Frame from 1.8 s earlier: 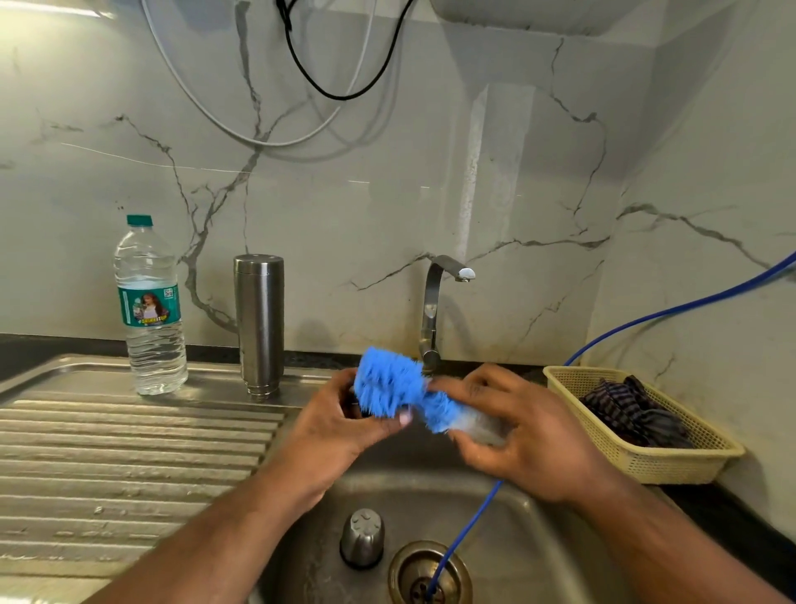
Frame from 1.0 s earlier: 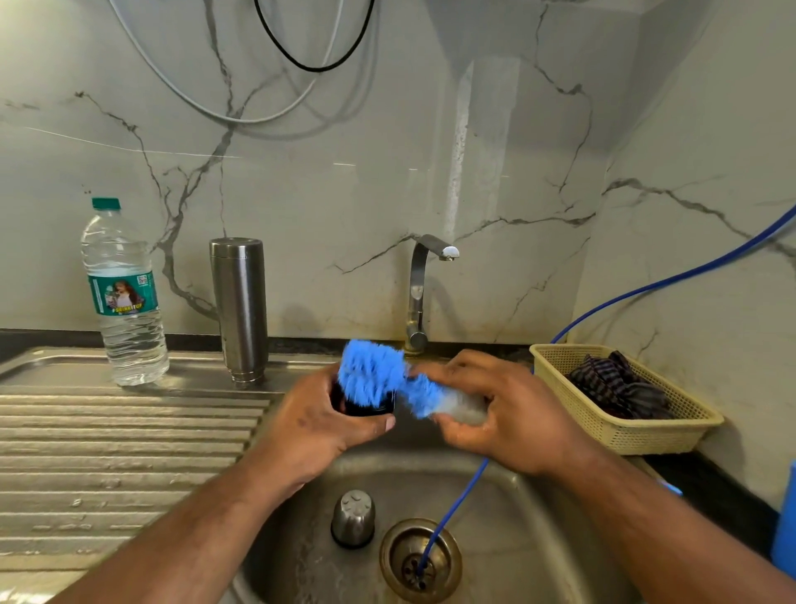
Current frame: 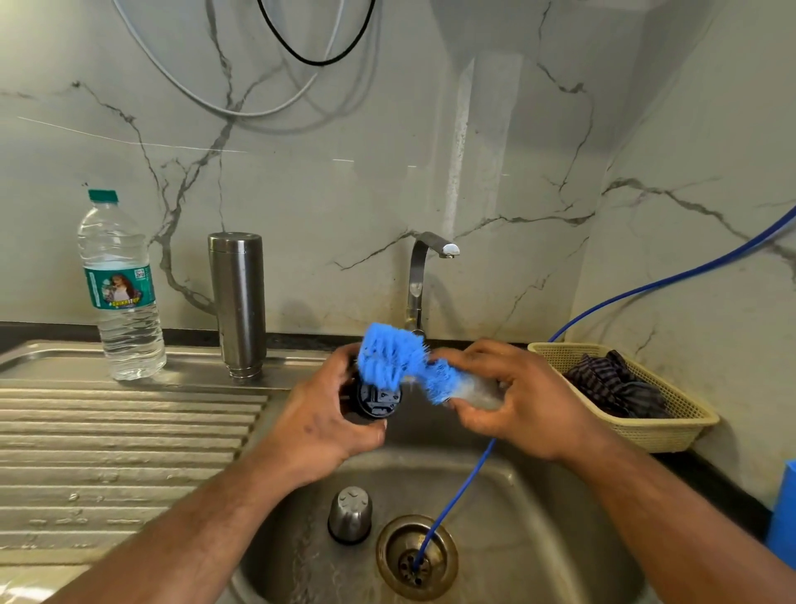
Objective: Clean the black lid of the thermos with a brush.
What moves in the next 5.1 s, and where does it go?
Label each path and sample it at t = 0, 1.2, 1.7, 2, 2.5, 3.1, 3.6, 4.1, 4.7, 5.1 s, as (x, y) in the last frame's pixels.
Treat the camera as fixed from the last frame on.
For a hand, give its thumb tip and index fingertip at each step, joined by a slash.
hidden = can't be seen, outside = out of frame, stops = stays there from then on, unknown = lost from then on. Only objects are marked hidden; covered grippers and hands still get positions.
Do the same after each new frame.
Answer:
black thermos lid: (371, 396) (356, 382) (351, 374) (351, 371) (364, 377) (358, 378) (360, 376) (364, 392) (354, 381) (354, 380)
blue bottle brush: (439, 380) (429, 378) (425, 376) (430, 376) (445, 371) (428, 376) (441, 372) (421, 385) (424, 377) (419, 384)
left hand: (386, 435)/(381, 362) (389, 392)/(375, 375) (381, 387)/(375, 372) (380, 390)/(375, 370) (390, 401)/(385, 372) (388, 402)/(374, 352) (387, 404)/(375, 348) (397, 406)/(381, 365) (339, 361)/(374, 372) (336, 362)/(377, 369)
right hand: (452, 405)/(429, 352) (436, 404)/(421, 350) (433, 407)/(419, 352) (435, 406)/(421, 351) (452, 397)/(434, 350) (430, 402)/(422, 347) (438, 398)/(434, 344) (422, 411)/(414, 358) (426, 402)/(424, 347) (424, 408)/(420, 353)

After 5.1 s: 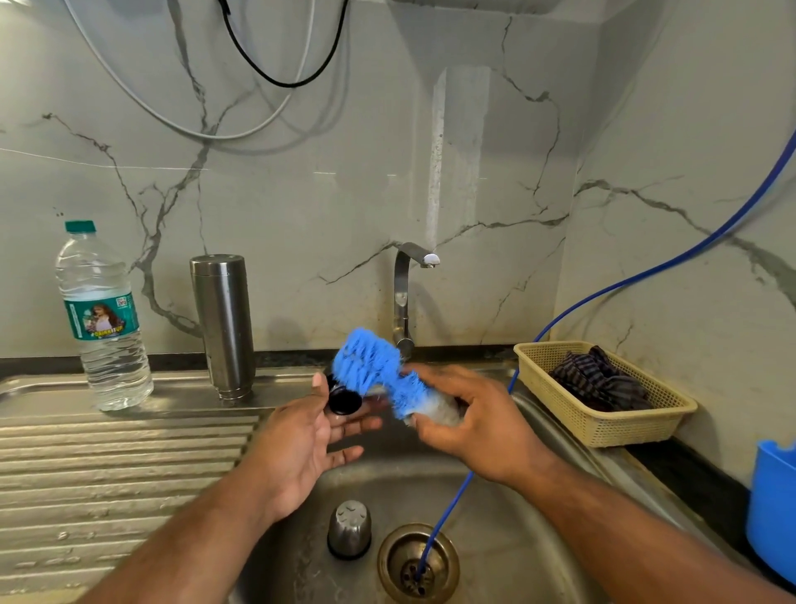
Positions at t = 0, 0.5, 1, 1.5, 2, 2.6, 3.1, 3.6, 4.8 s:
black thermos lid: (343, 395) (335, 390) (336, 376) (333, 378) (346, 383) (354, 393) (361, 391) (395, 396) (478, 434)
blue bottle brush: (408, 394) (406, 392) (416, 390) (412, 384) (418, 381) (421, 382) (423, 378) (467, 330) outside
left hand: (324, 378)/(366, 382) (320, 374)/(359, 378) (316, 376)/(339, 372) (321, 370)/(336, 363) (355, 377)/(340, 360) (368, 408)/(363, 373) (380, 414)/(367, 368) (399, 409)/(396, 381) (496, 461)/(479, 409)
right hand: (414, 417)/(407, 363) (413, 416)/(404, 364) (420, 410)/(414, 357) (416, 409)/(411, 354) (418, 406)/(416, 351) (422, 408)/(416, 351) (427, 400)/(421, 344) (477, 337)/(450, 299) outside/(767, 410)

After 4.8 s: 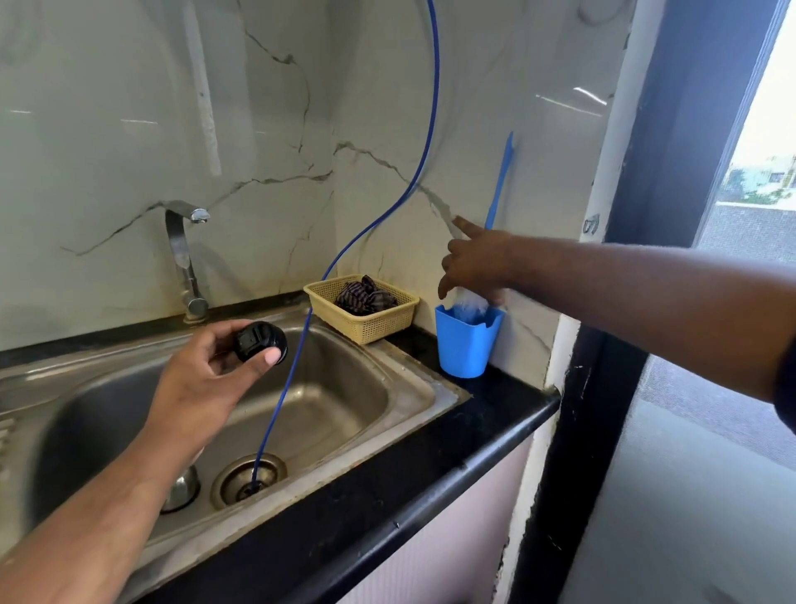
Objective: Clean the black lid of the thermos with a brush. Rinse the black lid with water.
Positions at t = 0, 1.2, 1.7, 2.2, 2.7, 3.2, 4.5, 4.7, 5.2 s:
black thermos lid: (261, 344) (249, 374) (236, 370) (234, 369) (230, 349) (217, 336) (223, 340) (225, 336) (224, 330)
blue bottle brush: (474, 289) (483, 325) (483, 325) (483, 325) hidden hidden hidden hidden hidden
left hand: (277, 357)/(260, 326) (201, 342)/(199, 325) (191, 301)/(208, 275) (172, 324)/(199, 279) (218, 337)/(225, 347) (215, 344)/(216, 329) (216, 331)/(220, 315) (205, 328)/(204, 326) (205, 334)/(212, 340)
right hand: (496, 299)/(439, 288) (230, 385)/(242, 363) (211, 376)/(229, 357) (212, 377)/(228, 356) (215, 367)/(227, 336) (220, 343)/(222, 342) (229, 330)/(217, 340) (214, 340)/(214, 323) (218, 343)/(230, 307)

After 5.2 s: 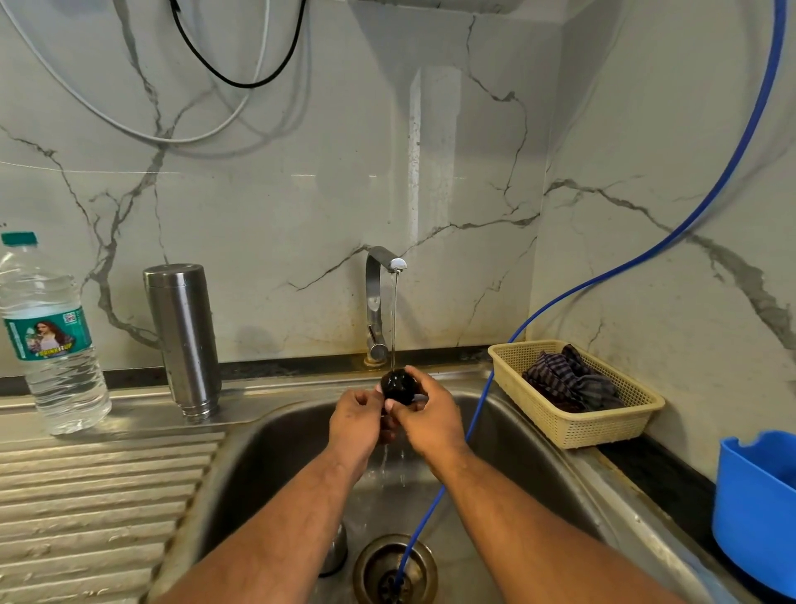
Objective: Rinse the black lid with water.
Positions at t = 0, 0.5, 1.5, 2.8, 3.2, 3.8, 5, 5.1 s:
left hand: (379, 388)/(385, 395) (394, 406)/(408, 397) (380, 375)/(380, 372) (367, 380)/(394, 398) (389, 367)/(389, 388) (383, 375)/(394, 390) (368, 358)/(398, 376) (362, 357)/(397, 377)
right hand: (390, 403)/(408, 363) (395, 404)/(405, 362) (403, 385)/(394, 409) (385, 395)/(397, 362) (404, 376)/(400, 387) (391, 377)/(397, 365) (392, 376)/(397, 358) (384, 384)/(396, 356)

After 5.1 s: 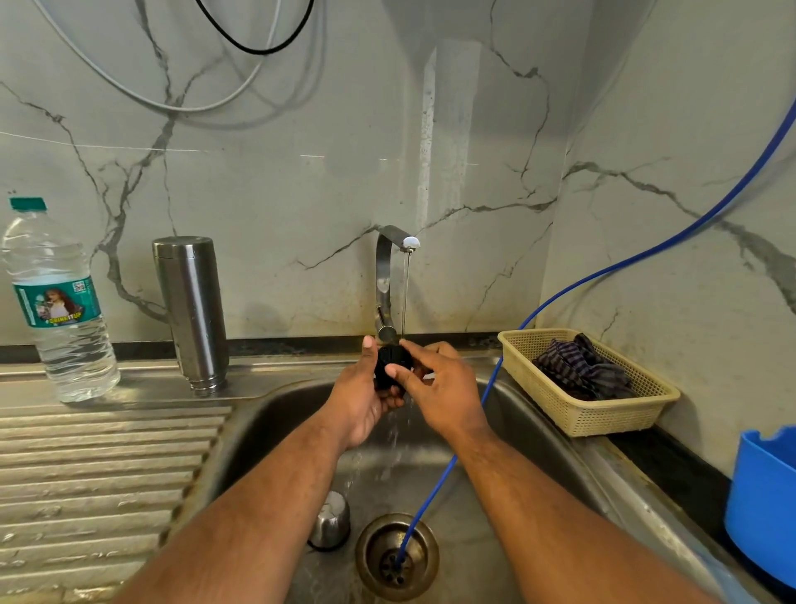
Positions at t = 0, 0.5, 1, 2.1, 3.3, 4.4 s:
black thermos lid: (393, 367) (393, 365) (396, 358) (366, 369) (395, 383) (404, 370)
left hand: (372, 337)/(406, 359) (372, 334)/(404, 345) (382, 337)/(406, 345) (354, 348)/(383, 364) (399, 354)/(402, 405) (417, 386)/(410, 362)
right hand: (393, 365)/(406, 337) (386, 367)/(399, 339) (414, 349)/(409, 331) (381, 384)/(375, 348) (407, 343)/(400, 355) (428, 366)/(422, 365)

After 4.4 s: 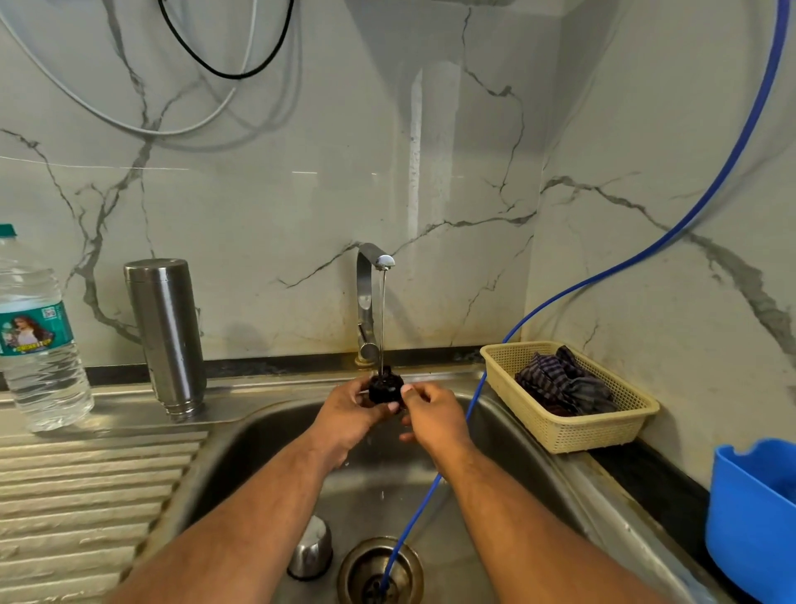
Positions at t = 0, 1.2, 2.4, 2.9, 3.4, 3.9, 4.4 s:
black thermos lid: (384, 389) (385, 403) (388, 383) (424, 406) (410, 396) (392, 387) (217, 415)
left hand: (398, 405)/(390, 379) (395, 414)/(391, 383) (364, 448)/(368, 421) (366, 436)/(368, 420) (385, 408)/(394, 362) (405, 398)/(403, 358) (237, 427)/(226, 400)
right hand: (409, 383)/(403, 382) (392, 384)/(388, 398) (407, 408)/(372, 367) (403, 385)/(409, 382) (400, 394)/(396, 388) (402, 361)/(374, 381) (350, 478)/(357, 467)

